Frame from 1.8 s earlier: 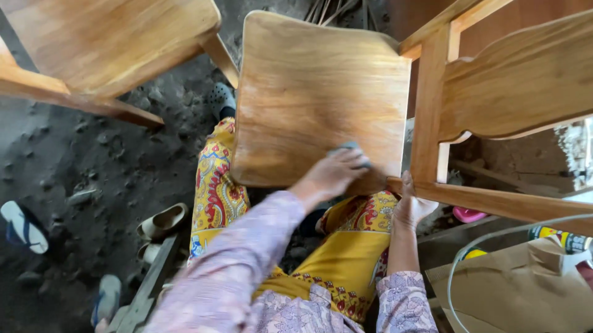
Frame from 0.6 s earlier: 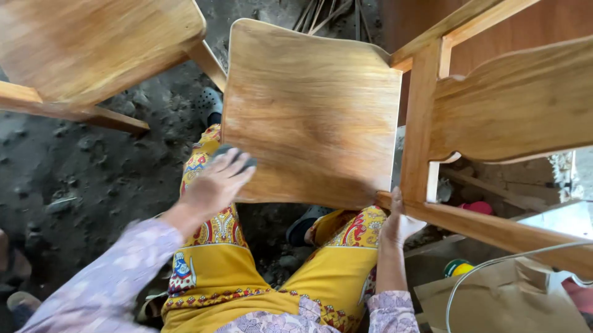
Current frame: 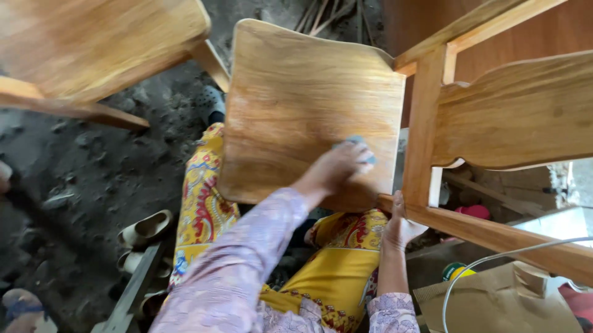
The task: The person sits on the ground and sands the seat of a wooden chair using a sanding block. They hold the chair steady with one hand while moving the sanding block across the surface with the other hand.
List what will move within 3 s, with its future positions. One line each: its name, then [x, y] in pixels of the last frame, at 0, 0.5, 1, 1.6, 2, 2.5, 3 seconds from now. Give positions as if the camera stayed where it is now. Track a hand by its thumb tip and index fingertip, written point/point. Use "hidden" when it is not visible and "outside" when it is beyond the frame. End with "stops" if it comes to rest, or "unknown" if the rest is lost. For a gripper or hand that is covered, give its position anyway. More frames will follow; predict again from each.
grey sanding block: [359, 151] [197, 136] [285, 197] [379, 173] [278, 156] [374, 150] [303, 125]
left hand: [363, 166]/[370, 168] [203, 143]/[204, 131] [271, 182]/[276, 179] [246, 131]/[227, 124] [241, 121]/[232, 132] [236, 120]/[229, 132] [236, 118]/[228, 131]
right hand: [392, 192]/[414, 191] [384, 211]/[410, 214] [283, 201]/[286, 191] [375, 171]/[373, 158] [272, 168]/[267, 151] [370, 154]/[371, 147] [301, 145]/[290, 123]

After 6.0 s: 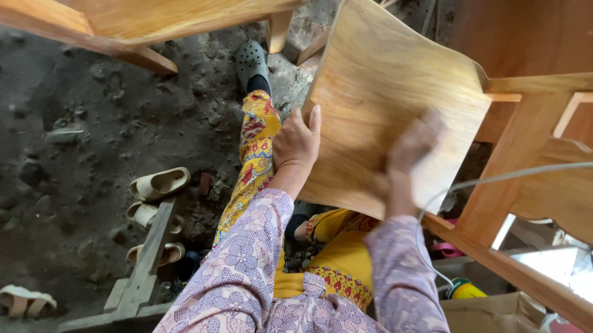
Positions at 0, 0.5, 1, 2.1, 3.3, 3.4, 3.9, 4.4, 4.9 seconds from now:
grey sanding block: [430, 122] [440, 105] [342, 41] [449, 58] [362, 173] [363, 173] [362, 192] [355, 191] [391, 195]
left hand: [318, 109]/[302, 120] [317, 108]/[302, 118] [314, 106]/[300, 117] [313, 106]/[300, 119] [304, 169]/[297, 145] [307, 180]/[303, 158] [350, 200]/[341, 181] [345, 197]/[362, 185] [386, 206]/[400, 197]
right hand: [428, 123]/[428, 118] [431, 110]/[430, 94] [325, 59]/[331, 33] [438, 70]/[443, 49] [342, 184]/[354, 164] [343, 185]/[354, 166] [380, 203]/[381, 189] [414, 193]/[431, 184] [417, 190]/[430, 175]

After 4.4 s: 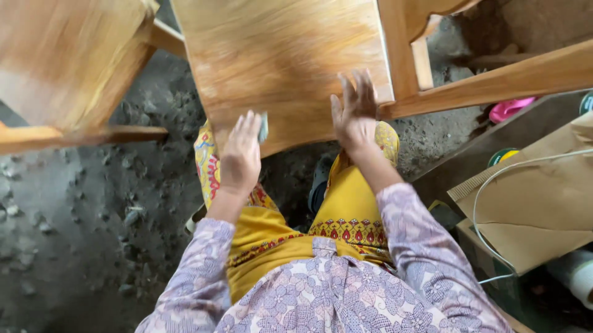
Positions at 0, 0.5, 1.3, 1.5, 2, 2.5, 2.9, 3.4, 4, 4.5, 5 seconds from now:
grey sanding block: [258, 128] [318, 113] [321, 125] [298, 132] [299, 117] [221, 124] [318, 76] [225, 101] [348, 42] [244, 113] [336, 50]
left hand: [255, 138]/[259, 119] [322, 125]/[327, 110] [321, 138]/[329, 124] [299, 141]/[304, 130] [306, 125]/[310, 114] [232, 133]/[231, 118] [329, 87]/[332, 72] [238, 110]/[239, 95] [361, 57]/[364, 43] [263, 122]/[264, 111] [351, 65]/[352, 58]
right hand: [332, 97]/[339, 78] [349, 94]/[348, 72] [352, 94]/[348, 73] [351, 95]/[347, 73] [354, 94]/[347, 74] [355, 94]/[347, 74] [358, 96]/[351, 76] [357, 96]/[350, 77] [360, 100]/[354, 89] [361, 98]/[352, 91] [361, 104]/[353, 96]

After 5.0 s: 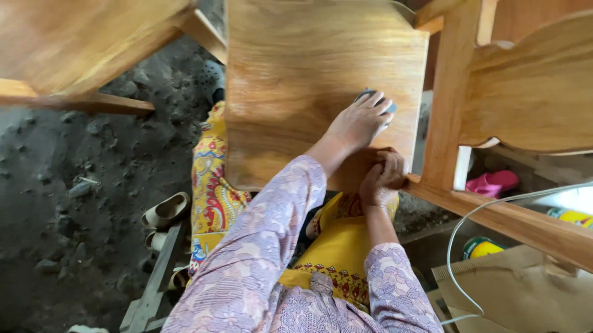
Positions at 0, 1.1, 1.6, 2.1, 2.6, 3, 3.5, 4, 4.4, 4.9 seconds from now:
grey sanding block: [376, 105] [387, 128] [289, 163] [322, 142] [351, 99] [317, 71] [377, 88] [271, 16] [378, 38] [307, 8]
left hand: [386, 124]/[388, 117] [388, 147]/[401, 141] [303, 181]/[308, 171] [331, 159]/[333, 151] [363, 113]/[366, 103] [325, 86]/[331, 77] [379, 102]/[392, 89] [288, 31]/[292, 21] [380, 43]/[382, 34] [312, 19]/[319, 19]
right hand: [383, 163]/[378, 154] [386, 168]/[397, 155] [387, 162]/[392, 151] [388, 160]/[390, 152] [387, 160]/[386, 154] [384, 159]/[383, 153] [386, 160]/[381, 153] [385, 160]/[380, 154] stops

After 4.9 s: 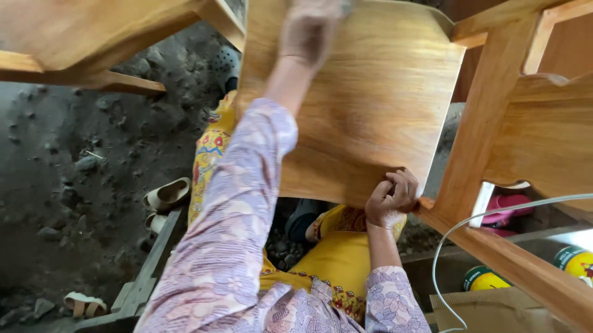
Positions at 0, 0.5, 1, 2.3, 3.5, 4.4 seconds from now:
grey sanding block: [334, 6] [245, 95] [300, 190] [291, 176] [379, 180] [377, 159]
left hand: [337, 19]/[345, 20] [248, 104]/[250, 98] [291, 188]/[297, 188] [243, 194]/[249, 201] [264, 172]/[265, 152] [259, 174]/[263, 157]
right hand: [395, 183]/[388, 175] [377, 186]/[381, 177] [307, 194]/[308, 186] [289, 186]/[285, 171] [365, 183]/[364, 166] [364, 168]/[370, 151]

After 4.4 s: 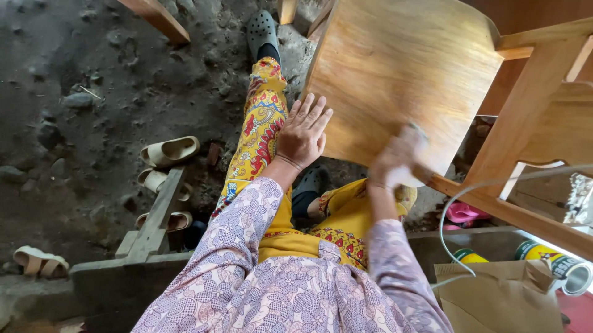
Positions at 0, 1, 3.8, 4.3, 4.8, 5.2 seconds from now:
grey sanding block: [414, 135] [353, 107] [438, 130] [403, 107] [372, 76] [470, 72]
right hand: [401, 142]/[409, 127] [340, 122]/[343, 107] [422, 135]/[427, 127] [393, 120]/[397, 103] [359, 95]/[364, 78] [454, 79]/[465, 66]

